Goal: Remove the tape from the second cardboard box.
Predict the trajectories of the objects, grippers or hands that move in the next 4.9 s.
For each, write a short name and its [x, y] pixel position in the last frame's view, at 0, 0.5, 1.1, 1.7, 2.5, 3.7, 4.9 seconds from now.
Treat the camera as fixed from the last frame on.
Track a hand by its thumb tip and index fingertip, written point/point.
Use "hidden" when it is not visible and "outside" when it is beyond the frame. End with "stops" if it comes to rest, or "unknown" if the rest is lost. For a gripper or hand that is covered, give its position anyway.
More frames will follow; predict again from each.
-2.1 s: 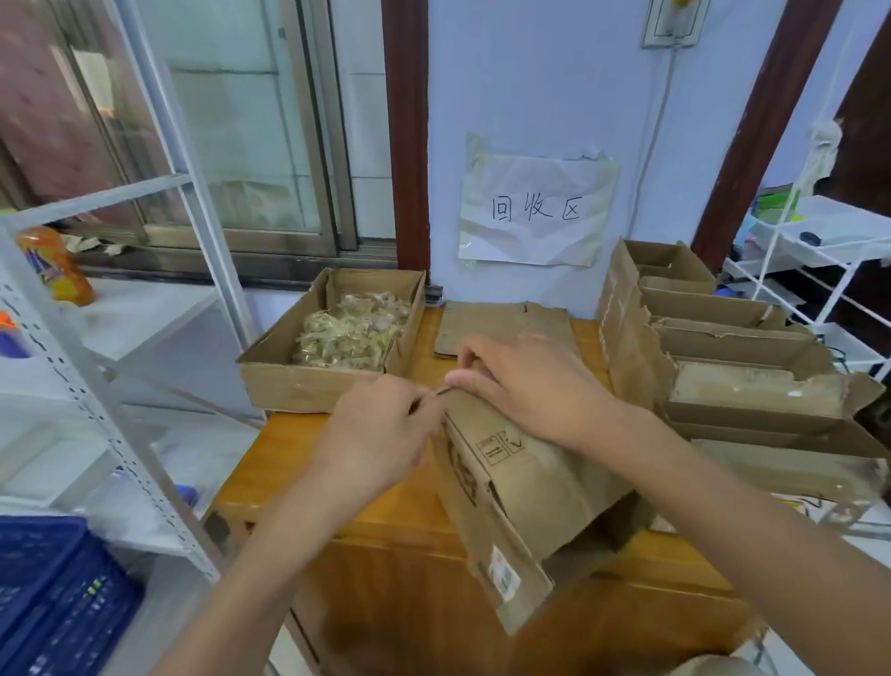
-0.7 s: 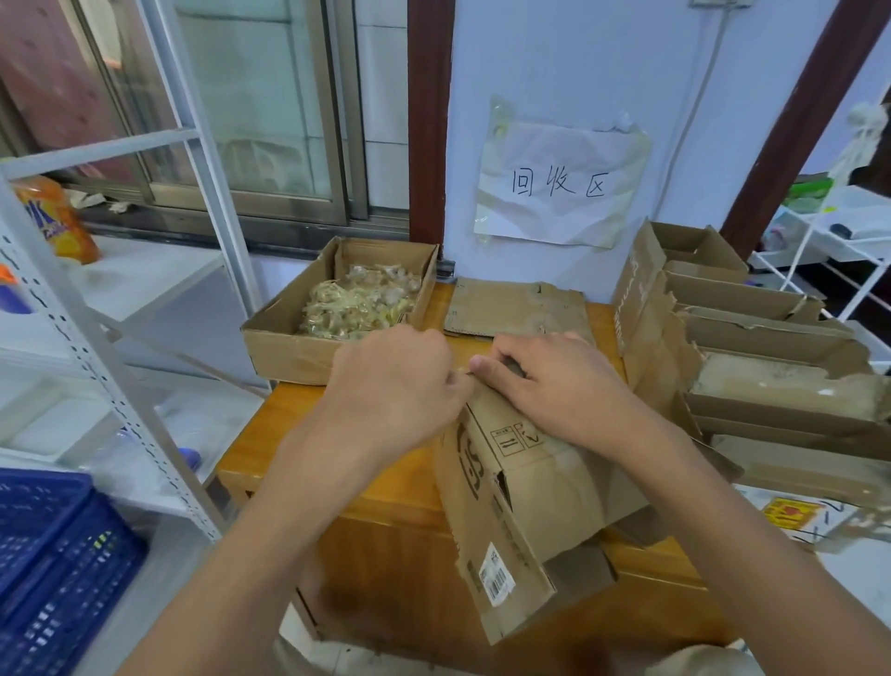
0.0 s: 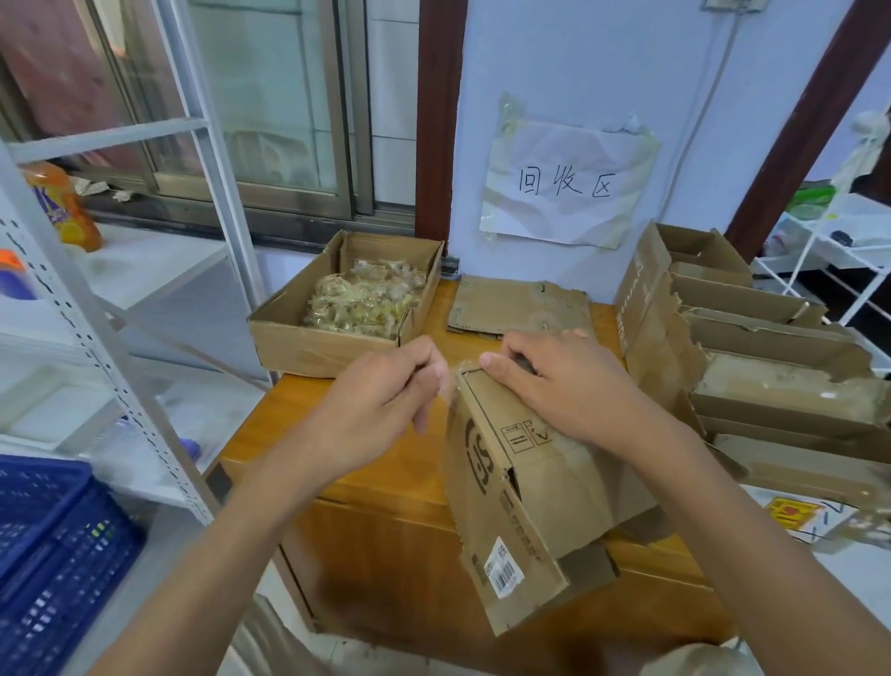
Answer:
brown SF Express cardboard box: [546, 488] [541, 492] [535, 489] [568, 488] [530, 427] stops
clear packing tape strip: [457, 369] [449, 379] [448, 372] [518, 365] [605, 367] [606, 415] [618, 410]
left hand: [443, 359]/[441, 396] [434, 383]/[422, 400] [435, 374]/[435, 380] [497, 367]/[485, 395] [611, 462]/[582, 380] [590, 450]/[556, 404] [585, 455]/[556, 408]
right hand: [482, 348]/[508, 378] [478, 355]/[500, 380] [476, 355]/[499, 382] [551, 368]/[557, 367] [610, 375]/[606, 356] [605, 439]/[601, 443] [609, 457]/[632, 431]

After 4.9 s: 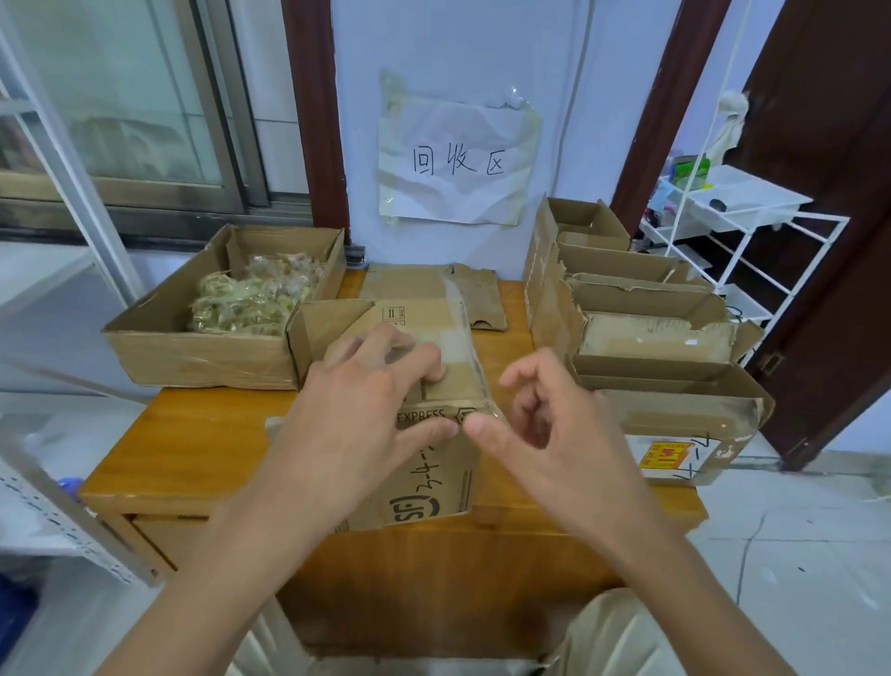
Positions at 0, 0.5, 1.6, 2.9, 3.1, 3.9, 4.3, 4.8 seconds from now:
brown SF Express cardboard box: [404, 411] [403, 402] [404, 401] [402, 407] [405, 411] [427, 407] stops
clear packing tape strip: [480, 376] [482, 370] [490, 376] [495, 382] [504, 390] [515, 395] stops
left hand: [457, 427]/[431, 384] [461, 427]/[436, 387] [463, 430]/[440, 390] [455, 419]/[425, 334] [455, 430]/[425, 356] [488, 455]/[445, 395] [468, 437]/[423, 422] [469, 437]/[425, 426]
right hand: [468, 426]/[499, 396] [509, 374]/[524, 425] [483, 363]/[508, 409] [474, 351]/[505, 404] [480, 322]/[494, 358] [474, 289]/[479, 318] [488, 283]/[483, 326] [487, 316]/[487, 340]

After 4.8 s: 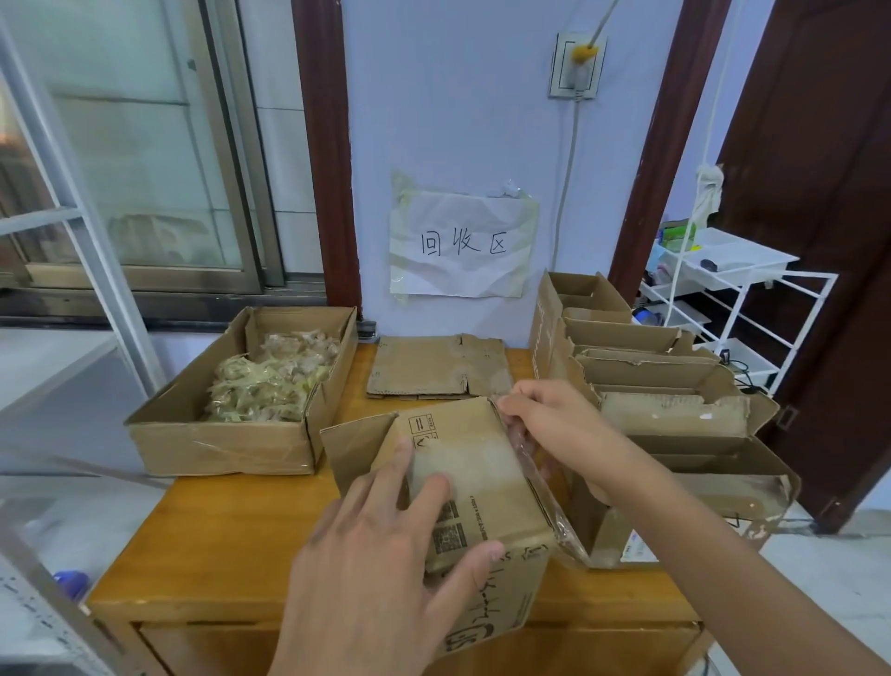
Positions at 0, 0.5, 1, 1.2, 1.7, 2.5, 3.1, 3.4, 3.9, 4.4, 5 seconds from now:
brown SF Express cardboard box: [457, 509] [457, 509] [462, 515] [448, 518] [455, 507] [478, 529] [486, 534] [488, 537] [482, 529] stops
clear packing tape strip: [539, 484] [546, 486] [551, 491] [549, 466] [541, 473] [568, 532] [585, 577] [585, 581] [580, 573] [573, 554] [569, 537]
left hand: [500, 540]/[452, 525] [501, 516]/[458, 509] [509, 548]/[472, 442] [471, 478]/[446, 443] [478, 508]/[448, 477] [489, 620]/[447, 579] [560, 662]/[485, 487] [576, 657]/[490, 474] [581, 641]/[493, 439] [570, 605]/[484, 429] [563, 582]/[483, 422]
right hand: [505, 403]/[507, 428] [508, 434]/[525, 466] [567, 482]/[529, 495] [550, 574]/[533, 480] [494, 582]/[516, 491] [510, 523]/[512, 440] [527, 546]/[547, 502] [529, 538]/[536, 494] [535, 480]/[532, 489] [523, 483]/[522, 490] [513, 476]/[506, 478]

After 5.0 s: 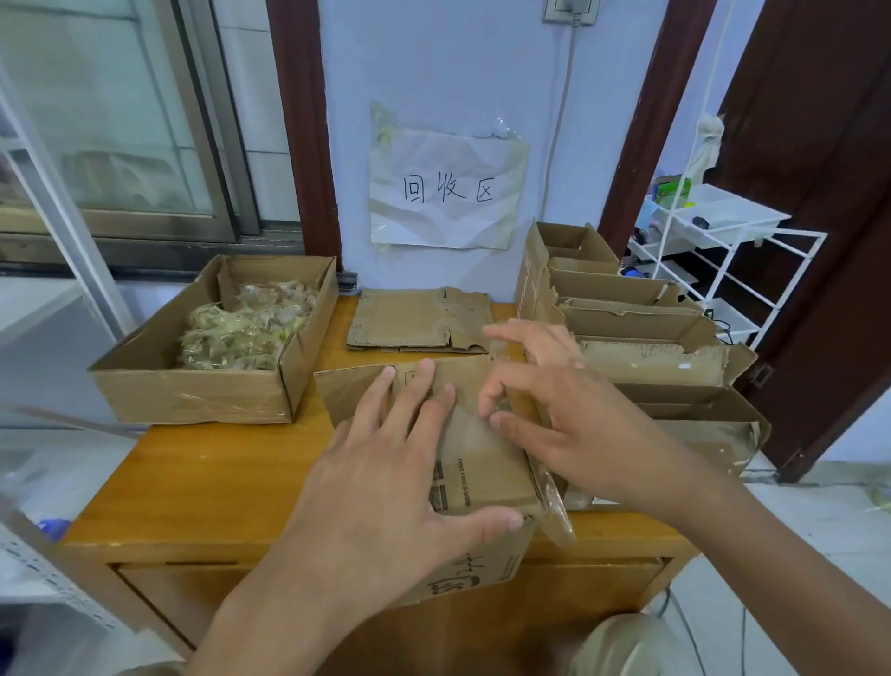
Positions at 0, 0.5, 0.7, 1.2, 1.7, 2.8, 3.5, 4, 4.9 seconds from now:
brown SF Express cardboard box: [448, 467] [449, 467] [448, 469] [450, 471] [449, 470] [435, 451] [400, 486] [413, 469] [381, 433]
clear packing tape strip: [540, 477] [534, 447] [535, 458] [535, 439] [533, 438] [534, 445] [512, 516] [550, 536] [469, 495]
left hand: [530, 517]/[457, 364] [535, 517]/[458, 366] [532, 513]/[455, 365] [532, 516]/[455, 366] [532, 519]/[454, 368] [418, 434]/[347, 330] [432, 384]/[403, 336] [457, 392]/[393, 364] [417, 462]/[360, 419]
right hand: [487, 419]/[479, 420] [513, 393]/[519, 406] [474, 422]/[515, 360] [525, 396]/[555, 441] [520, 408]/[546, 448] [510, 411]/[547, 458] [486, 547]/[476, 548] [509, 559]/[505, 567] [510, 458]/[486, 439]

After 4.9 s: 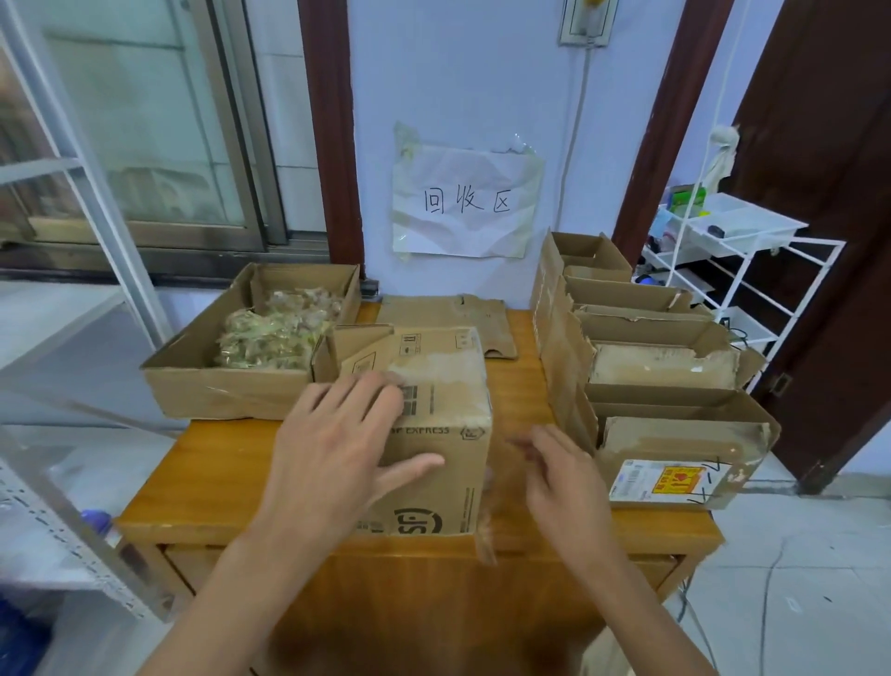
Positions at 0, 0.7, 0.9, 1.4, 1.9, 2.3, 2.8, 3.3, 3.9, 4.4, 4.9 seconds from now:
brown SF Express cardboard box: [411, 425] [423, 429] [425, 431] [408, 436] [426, 435] [424, 443] [424, 441] [420, 445] [425, 438] stops
clear packing tape strip: [489, 488] [493, 454] [495, 448] [484, 448] [496, 439] [490, 431] [482, 414] [488, 409] [475, 402] [498, 407] [481, 385]
left hand: [443, 452]/[391, 412] [458, 470]/[406, 439] [458, 475]/[409, 444] [434, 479]/[386, 445] [461, 503]/[417, 468] [476, 425]/[445, 400] [473, 426]/[440, 400] [478, 426]/[440, 405] [477, 424]/[442, 408] [473, 426]/[441, 413] [488, 409]/[451, 398]
right hand: [527, 454]/[504, 436] [485, 435]/[508, 431] [483, 418]/[510, 421] [526, 428]/[531, 452] [478, 415]/[525, 439] [492, 432]/[534, 449] [467, 407]/[527, 439] [496, 410]/[534, 435] [466, 400]/[523, 408] [495, 399]/[515, 436] [481, 388]/[527, 394]

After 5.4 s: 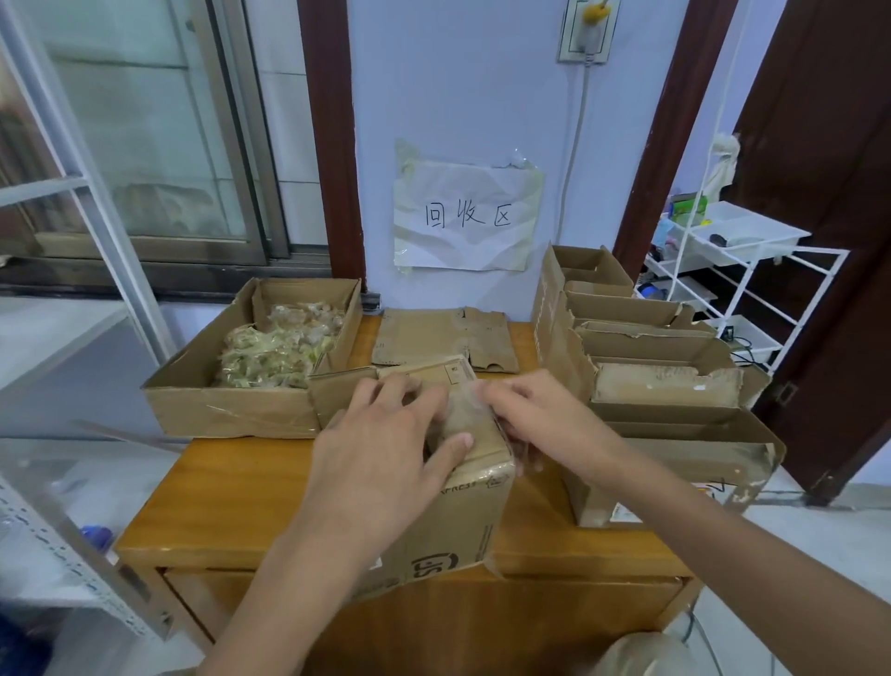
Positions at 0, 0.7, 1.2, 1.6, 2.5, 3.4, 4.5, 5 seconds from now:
brown SF Express cardboard box: [422, 467] [420, 468] [430, 470] [426, 476] [416, 509] [469, 524] [463, 539] [458, 542]
clear packing tape strip: [484, 404] [495, 406] [475, 385] [494, 400] [479, 369] [429, 401] [441, 398] [433, 403]
left hand: [473, 429]/[440, 419] [465, 422]/[437, 412] [478, 425]/[452, 403] [455, 449]/[437, 440] [440, 337]/[419, 352] [439, 393]/[402, 401] [410, 372]/[392, 397] [419, 381]/[383, 399]
right hand: [473, 385]/[497, 436] [486, 384]/[497, 415] [444, 374]/[493, 395] [480, 378]/[488, 405] [436, 342]/[478, 363] [436, 385]/[471, 397] [442, 386]/[470, 391] [440, 393]/[468, 402]

